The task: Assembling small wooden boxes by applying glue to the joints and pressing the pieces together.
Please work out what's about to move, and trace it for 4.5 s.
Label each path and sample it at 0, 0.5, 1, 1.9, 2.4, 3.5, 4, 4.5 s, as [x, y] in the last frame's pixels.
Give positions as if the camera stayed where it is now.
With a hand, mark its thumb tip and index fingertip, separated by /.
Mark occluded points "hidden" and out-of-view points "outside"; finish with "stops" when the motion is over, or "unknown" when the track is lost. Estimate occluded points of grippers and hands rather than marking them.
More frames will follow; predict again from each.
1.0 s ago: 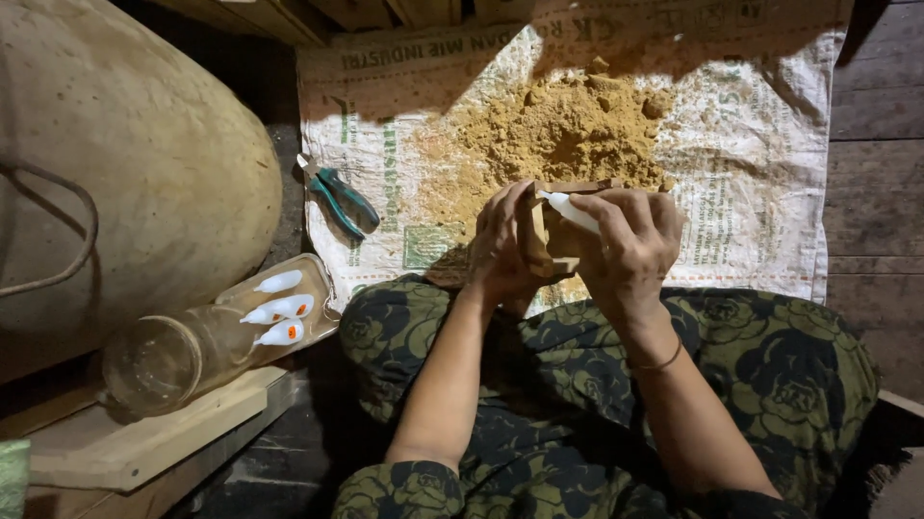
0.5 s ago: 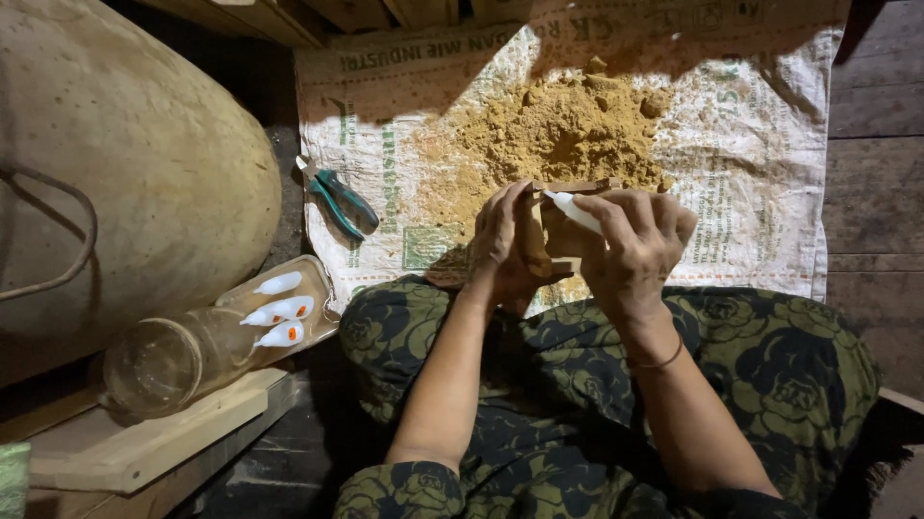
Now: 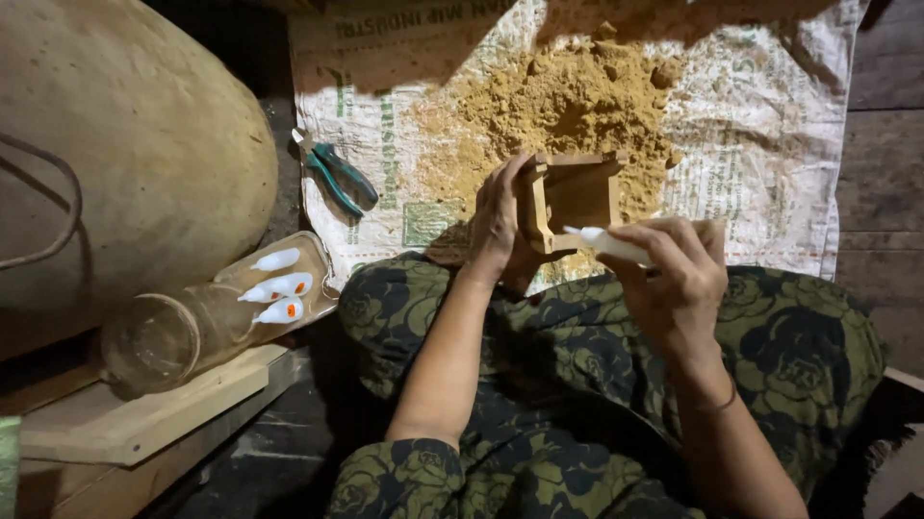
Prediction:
small open wooden box: [572, 203] [575, 200] [572, 202] [570, 200] [546, 184] outside outside outside
small white glue bottle: [612, 244] [596, 253] [607, 252] [710, 203] hidden hidden hidden hidden
left hand: [553, 227]/[521, 156] [524, 204]/[527, 150] [539, 208]/[525, 154] [552, 225]/[511, 151] [563, 229]/[476, 146] [547, 200]/[465, 131] [541, 188]/[481, 126] [543, 189]/[487, 128]
right hand: [594, 246]/[608, 232] [583, 253]/[585, 242] [597, 252]/[601, 240] [695, 209]/[727, 202] [651, 213]/[660, 197] outside outside outside

